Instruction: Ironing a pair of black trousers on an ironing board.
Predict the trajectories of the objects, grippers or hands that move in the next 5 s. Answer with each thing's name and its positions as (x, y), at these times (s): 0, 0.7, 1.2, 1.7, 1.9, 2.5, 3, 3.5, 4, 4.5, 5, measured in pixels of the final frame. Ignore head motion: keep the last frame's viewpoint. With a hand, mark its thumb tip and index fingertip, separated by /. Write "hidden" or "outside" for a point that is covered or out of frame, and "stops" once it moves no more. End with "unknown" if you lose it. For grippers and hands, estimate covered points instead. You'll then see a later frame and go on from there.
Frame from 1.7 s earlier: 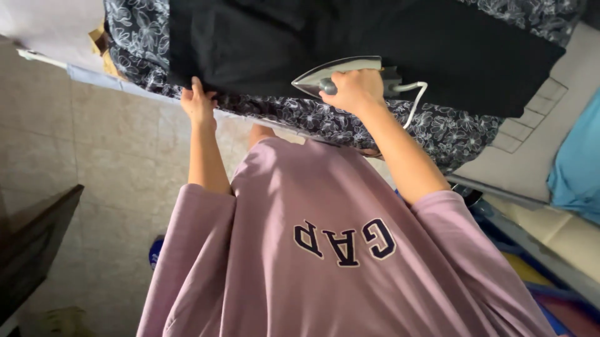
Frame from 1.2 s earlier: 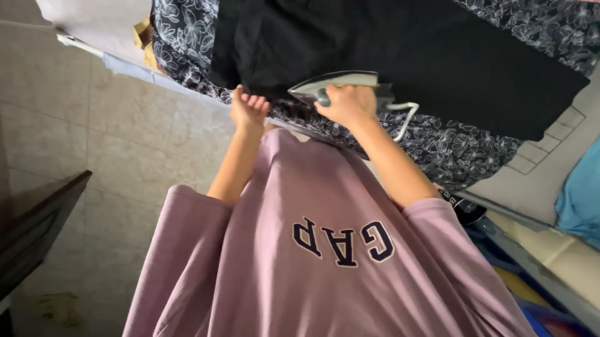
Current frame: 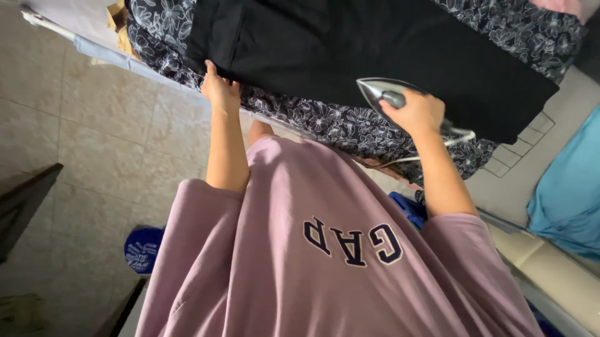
grey steam iron: (398, 103) (333, 81) (318, 65) (266, 20) (258, 18) (319, 54) (290, 12) (267, 45) (237, 37) (242, 50) (242, 48)
black trousers: (366, 47) (384, 45) (378, 35) (356, 22) (356, 22) (358, 15) (359, 15) (350, 25) (342, 25) (316, 22) (328, 23)
left hand: (207, 58)/(216, 59) (221, 56)/(214, 61) (227, 57)/(216, 54) (222, 55)/(220, 55) (224, 54)/(221, 56) outside outside (208, 65)/(213, 68) (206, 67)/(226, 61) (217, 86)/(183, 63) (216, 71)/(209, 73)
right hand: (381, 102)/(402, 98) (311, 94)/(328, 86) (301, 71)/(322, 65) (249, 19)/(271, 16) (240, 18)/(263, 12) (302, 49)/(326, 55) (271, 9)/(297, 9) (248, 46)/(269, 42) (220, 39)/(243, 32) (225, 53)/(247, 47) (228, 50)/(250, 46)

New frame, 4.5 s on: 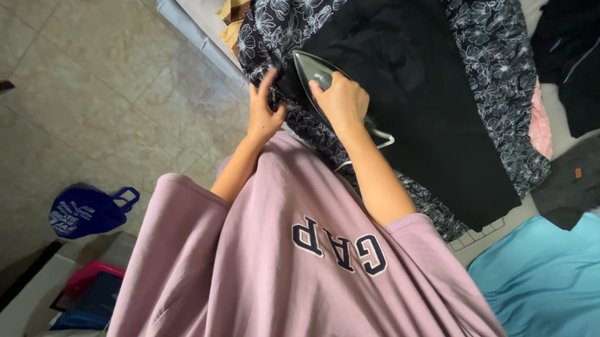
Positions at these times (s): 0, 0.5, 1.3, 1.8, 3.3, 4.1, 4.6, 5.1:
grey steam iron: (327, 86) (327, 84) (336, 86) (319, 86) (355, 112) (348, 115) (410, 169) (369, 147)
black trousers: (408, 98) (408, 99) (404, 96) (398, 100) (403, 104) (400, 110) (403, 129) (413, 144)
left hand: (279, 102)/(263, 69) (276, 84)/(268, 84) (282, 81)/(277, 89) (275, 81)/(270, 78) (271, 80)/(267, 79) (266, 78)/(261, 76) (271, 79)/(249, 60) (314, 70)/(304, 64)
right hand: (312, 81)/(331, 85) (314, 80)/(334, 84) (323, 81)/(342, 85) (298, 85)/(316, 86) (339, 103)/(357, 109) (328, 110)/(344, 113) (402, 160)/(416, 169) (352, 149)/(366, 150)

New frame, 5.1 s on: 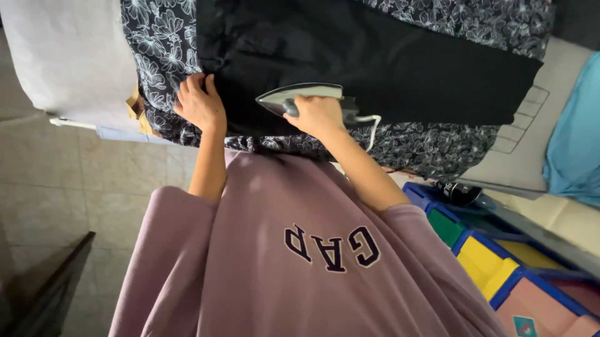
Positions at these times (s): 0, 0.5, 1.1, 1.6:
grey steam iron: (305, 103) (422, 110) (322, 121) (473, 105)
black trousers: (352, 67) (352, 81) (360, 77) (357, 74)
left hand: (210, 75)/(200, 76) (205, 77)/(199, 80) (206, 76)/(201, 79) (197, 74)/(192, 76)
right hand: (289, 116)/(304, 107) (403, 112)/(424, 107) (309, 136)/(318, 129) (458, 101)/(479, 102)

